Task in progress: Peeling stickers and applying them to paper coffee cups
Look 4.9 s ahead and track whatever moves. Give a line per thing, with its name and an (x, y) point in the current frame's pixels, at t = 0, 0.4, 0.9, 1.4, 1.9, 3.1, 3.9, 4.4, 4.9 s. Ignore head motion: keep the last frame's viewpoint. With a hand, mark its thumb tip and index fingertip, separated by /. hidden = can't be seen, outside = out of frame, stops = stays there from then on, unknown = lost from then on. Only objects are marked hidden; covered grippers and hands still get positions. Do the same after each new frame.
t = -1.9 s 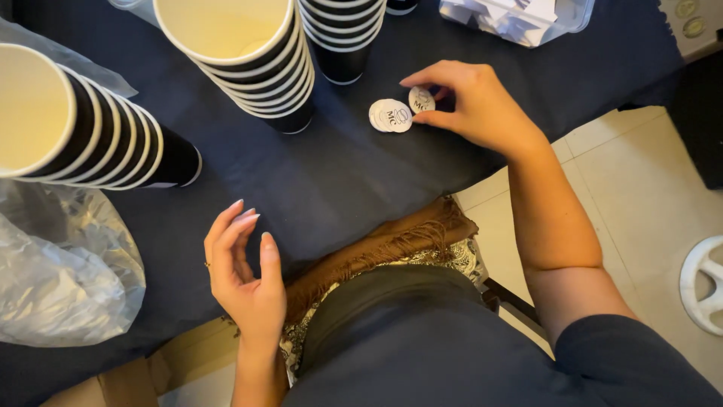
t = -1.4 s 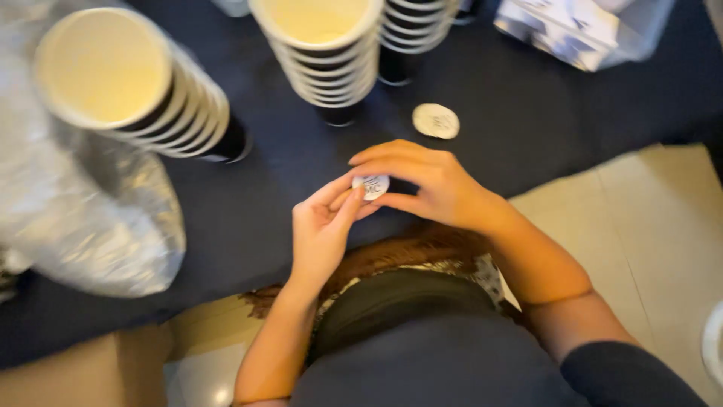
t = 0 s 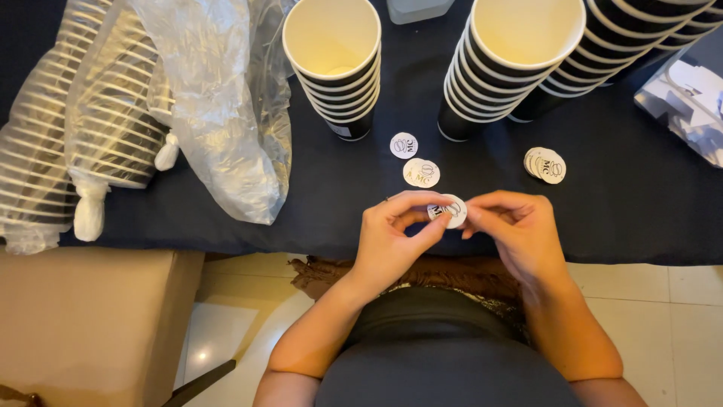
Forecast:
round white MC logo sticker: (447, 211) (444, 225) (442, 236) (442, 237) (441, 238) (439, 241) (440, 241) (439, 239) (439, 234)
left hand: (454, 219)/(451, 200) (451, 233)/(443, 219) (453, 248)/(441, 233) (453, 251)/(441, 235) (453, 254)/(442, 235) (452, 256)/(442, 239) (452, 256)/(442, 239) (452, 254)/(444, 235) (453, 247)/(446, 227)
right hand: (468, 211)/(466, 204) (466, 229)/(463, 227) (467, 239)/(465, 244) (465, 244)/(463, 250) (461, 246)/(460, 255) (462, 248)/(460, 256) (461, 249)/(459, 256) (460, 248)/(459, 254) (461, 238)/(458, 244)

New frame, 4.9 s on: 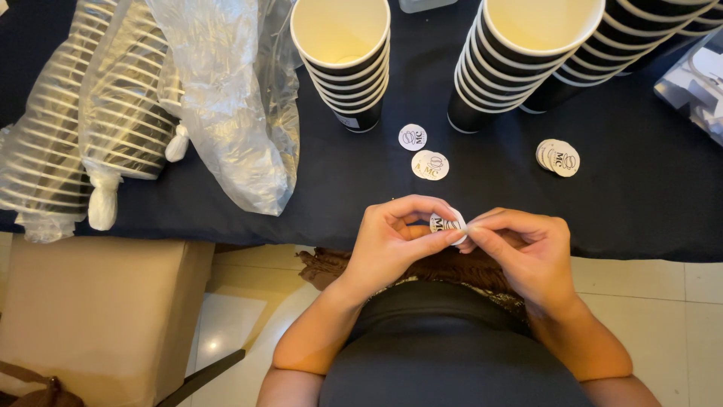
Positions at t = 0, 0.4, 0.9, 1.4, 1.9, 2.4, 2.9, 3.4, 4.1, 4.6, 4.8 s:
round white MC logo sticker: (447, 226) (447, 224) (447, 224) (465, 210) (481, 220) (482, 224) (480, 222) (479, 208) (514, 164) (556, 112) outside
black paper coffee cup: (541, 23) (541, 23) (541, 23) (541, 23) (541, 23) (541, 23) (541, 23) (541, 23) (541, 23) (541, 23) (527, 2)
left hand: (462, 239)/(454, 219) (458, 234)/(452, 213) (458, 234)/(453, 214) (469, 227)/(462, 212) (485, 240)/(473, 221) (482, 237)/(478, 220) (486, 235)/(488, 214) (465, 208)/(474, 202) (489, 189)/(501, 196) (519, 139)/(463, 54) (532, 50)/outside
right hand: (470, 230)/(467, 237) (472, 233)/(467, 235) (469, 233)/(466, 235) (469, 221)/(473, 220) (482, 229)/(480, 231) (484, 226)/(481, 229) (481, 224)/(479, 224) (516, 210)/(516, 210) (549, 183)/(536, 163) (566, 157)/(587, 112) (469, 50)/outside

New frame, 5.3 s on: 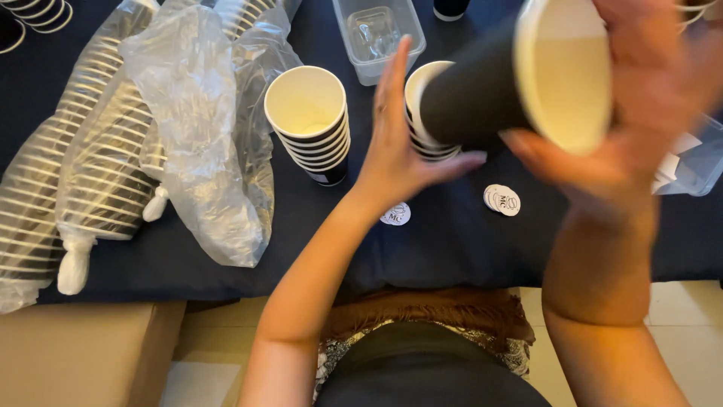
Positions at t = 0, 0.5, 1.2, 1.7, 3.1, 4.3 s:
round white MC logo sticker: (476, 46) (520, 72) (452, 236) (446, 238) hidden hidden
round white MC logo sticker: hidden hidden hidden hidden (399, 207) (411, 261)
black paper coffee cup: (514, 85) (443, 211) (438, 210) (439, 213) (303, 96) (303, 96)
left hand: (478, 161)/(402, 51) (452, 259)/(434, 182) (417, 227)/(409, 171) (443, 258)/(411, 176) (363, 198)/(349, 189) (425, 267)/(419, 250)
right hand: (513, 140)/(603, 9) (556, 218)/(555, 91) (474, 232)/(450, 196) (450, 236)/(499, 204) (406, 215)/(409, 193) (437, 260)/(435, 257)

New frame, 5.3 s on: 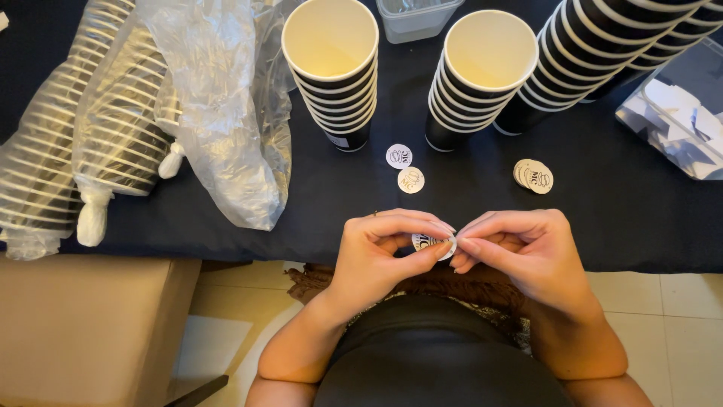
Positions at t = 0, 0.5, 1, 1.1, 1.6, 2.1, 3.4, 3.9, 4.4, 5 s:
round white MC logo sticker: (434, 244) (434, 245) (432, 245) (432, 245) (432, 244) (431, 242) (431, 243) (430, 243) (458, 238) (467, 213)
left hand: (451, 254)/(446, 235) (450, 255)/(447, 236) (449, 254)/(446, 235) (449, 255)/(446, 234) (449, 253)/(446, 234) (448, 251)/(445, 231) (450, 252)/(447, 231) (448, 251)/(446, 232) (474, 255)/(453, 243) (453, 207)/(448, 209)
right hand: (463, 246)/(458, 245) (461, 246)/(456, 248) (461, 245)/(457, 248) (461, 245)/(456, 248) (461, 241)/(454, 245) (460, 239)/(453, 241) (463, 239)/(454, 242) (459, 240)/(452, 242) (459, 246)/(462, 248) (720, 125)/(714, 145)

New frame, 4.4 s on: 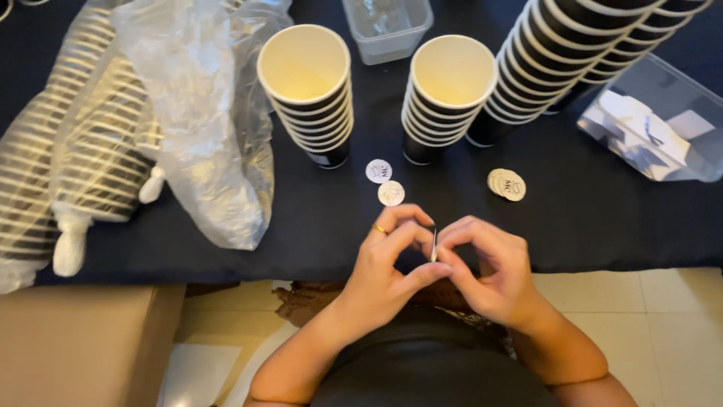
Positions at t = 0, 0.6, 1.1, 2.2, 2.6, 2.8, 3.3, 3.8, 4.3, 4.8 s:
round white MC logo sticker: (434, 245) (441, 221) (430, 277) outside (416, 16) (465, 29) (618, 69) (597, 200) (456, 231) (451, 227)
black paper coffee cup: (453, 76) (453, 76) (453, 76) (450, 65) (457, 65) (497, 35) (476, 243) (452, 200) (436, 202) (432, 205)
white sticker backing paper: hidden (646, 120) (615, 101) stops
left hand: (449, 261)/(430, 250) (426, 216)/(424, 218) (438, 256)/(421, 203) (461, 106)/(430, 39) (470, 109)/(422, 45) (475, 138)/(413, 26) (410, 269)/(469, 202) (454, 255)/(443, 175) (436, 254)/(418, 170) (435, 252)/(414, 165)
right hand: (435, 253)/(439, 255) (662, 131)/(659, 148) (446, 253)/(436, 248) (428, 58)/outside (432, 82)/(460, 32) (503, 72)/(549, 59) (551, 193)/(598, 72) (605, 194)/(604, 175) (473, 227)/(485, 221) (466, 223)/(477, 211)

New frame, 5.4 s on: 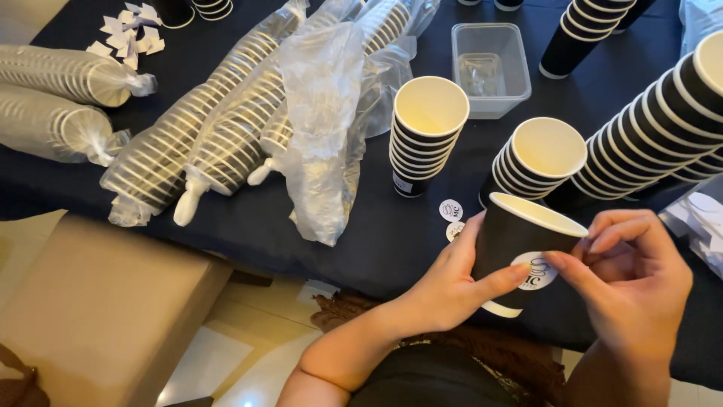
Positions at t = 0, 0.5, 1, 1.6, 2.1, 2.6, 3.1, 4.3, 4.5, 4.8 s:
round white MC logo sticker: (533, 270) (531, 261) (511, 229) hidden hidden hidden hidden hidden hidden hidden
black paper coffee cup: (522, 249) (520, 243) (496, 201) (451, 44) (432, 93) stops
round white MC logo sticker: (579, 252) (579, 252) (579, 252) (579, 252) (569, 257) (579, 254) (487, 255) (492, 239) (494, 242) (483, 245)
left hand: (521, 268)/(504, 212) (518, 262)/(501, 204) (502, 235)/(462, 162) (471, 87)/(400, 22) (456, 122)/(393, 61) (442, 168)/(395, 130) (483, 247)/(489, 235) (487, 251)/(482, 233) (483, 246)/(487, 232) (484, 249)/(489, 237)
right hand: (548, 254)/(597, 254) (543, 251)/(581, 251) (509, 279)/(535, 273) (528, 263)/(569, 235) (560, 266)/(574, 237) (563, 256)/(591, 238) (480, 264)/(495, 244) (501, 250)/(499, 246) (501, 251)/(499, 246) (488, 257)/(489, 253)

